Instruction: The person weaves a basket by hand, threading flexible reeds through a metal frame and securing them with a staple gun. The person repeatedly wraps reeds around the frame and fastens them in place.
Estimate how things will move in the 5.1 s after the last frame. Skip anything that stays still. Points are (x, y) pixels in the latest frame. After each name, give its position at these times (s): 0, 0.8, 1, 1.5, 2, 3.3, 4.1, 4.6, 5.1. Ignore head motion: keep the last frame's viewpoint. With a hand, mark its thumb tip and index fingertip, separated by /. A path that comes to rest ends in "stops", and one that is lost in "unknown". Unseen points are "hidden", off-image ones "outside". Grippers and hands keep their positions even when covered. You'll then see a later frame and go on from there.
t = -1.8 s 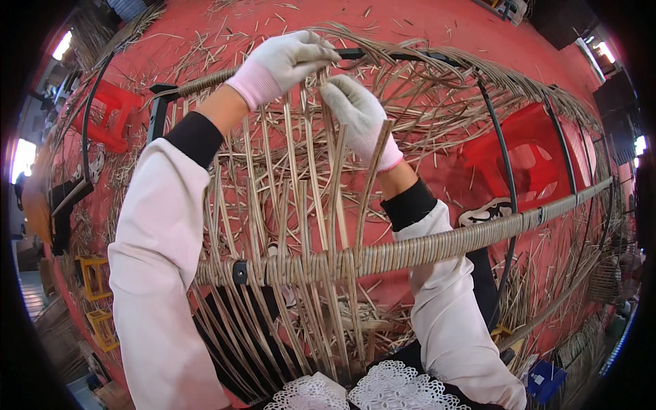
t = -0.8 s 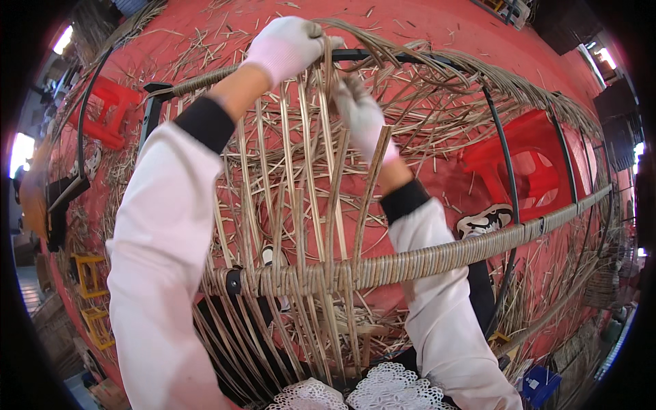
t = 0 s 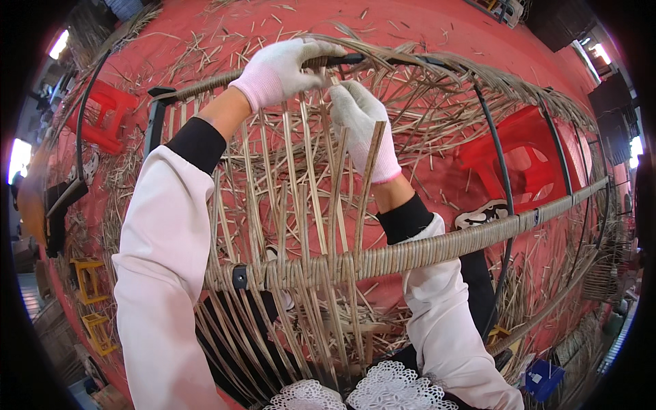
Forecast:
black pneumatic staple gun: (501, 360) (501, 360) (501, 360) (501, 360) (501, 360) (501, 360) (501, 360) (509, 348) (489, 356)
long tan reed strip: (332, 113) (377, 272) (369, 305) (366, 325) (367, 329) (373, 299) (371, 309) (375, 326) (383, 322)
left hand: (327, 71)/(337, 52) (381, 343)/(404, 330) (390, 400)/(396, 391) (380, 394)/(392, 389) (386, 391)/(390, 393) (379, 265)/(373, 241) (382, 245)/(384, 227) (388, 228)/(373, 207) (391, 224)/(373, 221)
right hand: (339, 90)/(325, 95) (385, 332)/(387, 330) (381, 360)/(381, 354) (379, 379)/(387, 373) (379, 383)/(388, 378) (366, 206)/(373, 200) (484, 333)/(485, 325) (497, 363)/(501, 359) (483, 341)/(489, 339)

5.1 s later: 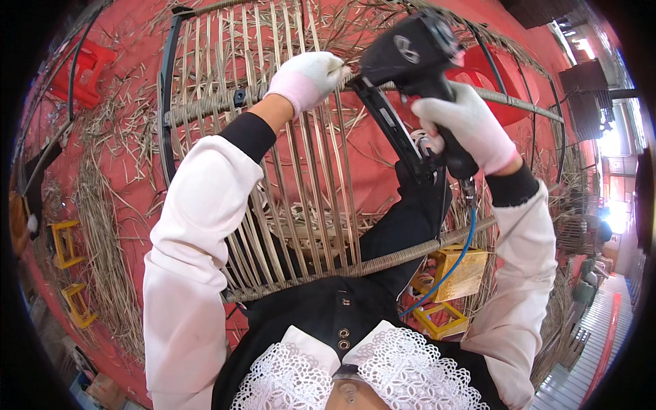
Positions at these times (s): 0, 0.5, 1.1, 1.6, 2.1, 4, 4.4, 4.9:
black pneumatic staple gun: (420, 87) (392, 72) (481, 259) (471, 266) stops
long tan reed strip: (346, 169) (347, 167) (337, 162) (335, 144) (335, 144) (335, 144) (335, 144) hidden
long tan reed strip: hidden hidden hidden (317, 0) outside (341, 4) (336, 6) (331, 115)
left hand: (344, 71)/(332, 76) (341, 73)/(331, 78) (324, 57)/(321, 55) outside outside outside outside (313, 17)/(310, 15)
right hand: (424, 113)/(430, 121) (401, 101)/(411, 111) (473, 268)/(484, 266) (448, 190)/(454, 175) (303, 13)/(302, 0) (316, 5)/outside outside/(307, 0) (338, 140)/(342, 141)

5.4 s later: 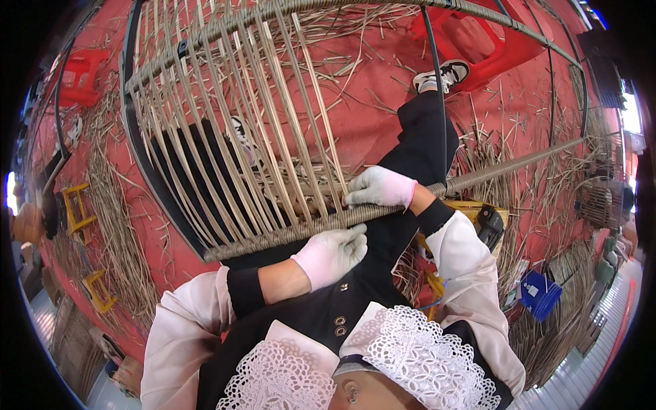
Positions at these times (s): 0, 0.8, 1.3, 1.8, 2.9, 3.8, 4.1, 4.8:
black pneumatic staple gun: (490, 225) (490, 225) (490, 225) (490, 225) (492, 222) outside (527, 168) (488, 226)
long tan reed strip: (330, 138) (436, 173) (323, 78) (328, 88) (319, 96) (337, 90) (329, 97) (321, 73)
left hand: (353, 231)/(366, 228) (341, 43)/(336, 53) outside (304, 11)/(294, 0) outside outside/(305, 3) outside outside
right hand: (350, 201)/(350, 200) (353, 185)/(358, 190) outside (330, 22)/(325, 29) (481, 238)/(485, 237) outside (529, 181)/(528, 191) (464, 139)/(471, 122)

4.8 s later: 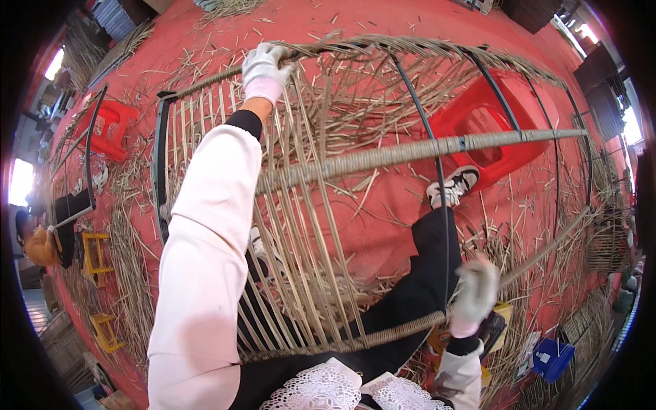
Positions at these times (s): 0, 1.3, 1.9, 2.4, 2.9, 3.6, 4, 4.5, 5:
long tan reed strip: (292, 56) (316, 48) (301, 74) (314, 75) (323, 110) (318, 70) (307, 67) (328, 114) (326, 58)
left hand: (294, 64)/(285, 52) (294, 49)/(289, 50) (296, 68)/(300, 51) (298, 46)/(302, 49) (299, 60)/(298, 53) (304, 49)/(307, 53) (306, 62)/(315, 48) (302, 60)/(313, 52) (308, 46)/(306, 54)
right hand: (464, 277)/(472, 261) (302, 66)/(312, 59) (302, 78)/(309, 74) (303, 61)/(300, 57) (351, 246)/(352, 242) (320, 66)/(315, 61) (311, 80)/(309, 86) (352, 202)/(358, 204) (310, 63)/(303, 65)

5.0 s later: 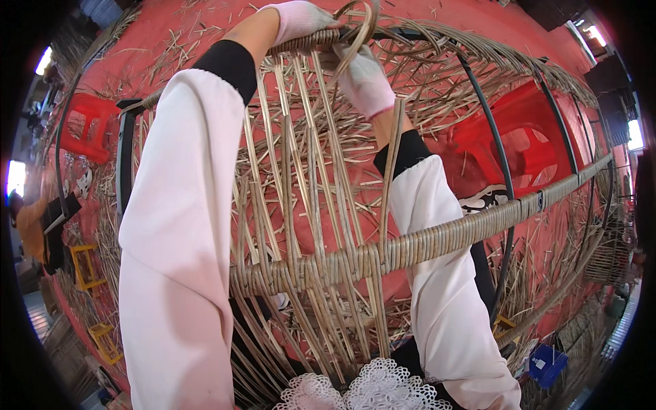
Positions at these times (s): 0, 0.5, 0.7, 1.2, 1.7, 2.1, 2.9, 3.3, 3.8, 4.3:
black pneumatic staple gun: (502, 356) (502, 356) (502, 356) (502, 356) (502, 356) (502, 356) (502, 356) (502, 356) (499, 345) (540, 354)
long tan reed strip: (359, 43) (381, 252) (381, 281) (378, 290) (418, 365) (422, 239) (397, 296) (396, 306) (387, 291) (402, 298)
left hand: (334, 24)/(328, 34) (402, 398)/(415, 382) (399, 403)/(401, 404) (403, 375)/(407, 373) (445, 394)/(445, 393) (346, 207)/(323, 204) (413, 249)/(393, 210) (404, 260)/(425, 219) (411, 209)/(388, 186) (423, 212)/(399, 195)
right hand: (338, 48)/(325, 49) (394, 334)/(393, 331) (400, 357)/(400, 356) (399, 369)/(402, 362) (414, 388)/(410, 383) (414, 317)/(412, 306) (406, 231)/(412, 209) (421, 301)/(414, 296) (484, 357)/(495, 353) (531, 360)/(529, 365)

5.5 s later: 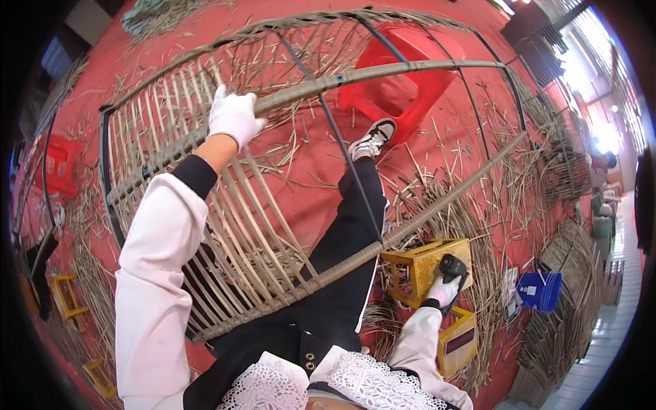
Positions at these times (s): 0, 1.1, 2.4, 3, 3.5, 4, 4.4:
long tan reed strip: hidden (189, 55) (203, 63) (217, 99) (194, 65) (220, 63) (213, 85)
left hand: (259, 119)/(250, 108) (192, 65)/(183, 60) (204, 53)/(200, 57) (199, 64)/(195, 55) (191, 70)/(197, 59) (200, 58)/(207, 54) (193, 56)/(192, 56)
right hand: (447, 272)/(462, 269) (225, 175)/(226, 178) (201, 76)/(199, 73) (255, 184)/(258, 184) (196, 70)/(194, 75) (203, 74)/(202, 67) (229, 139)/(233, 140)

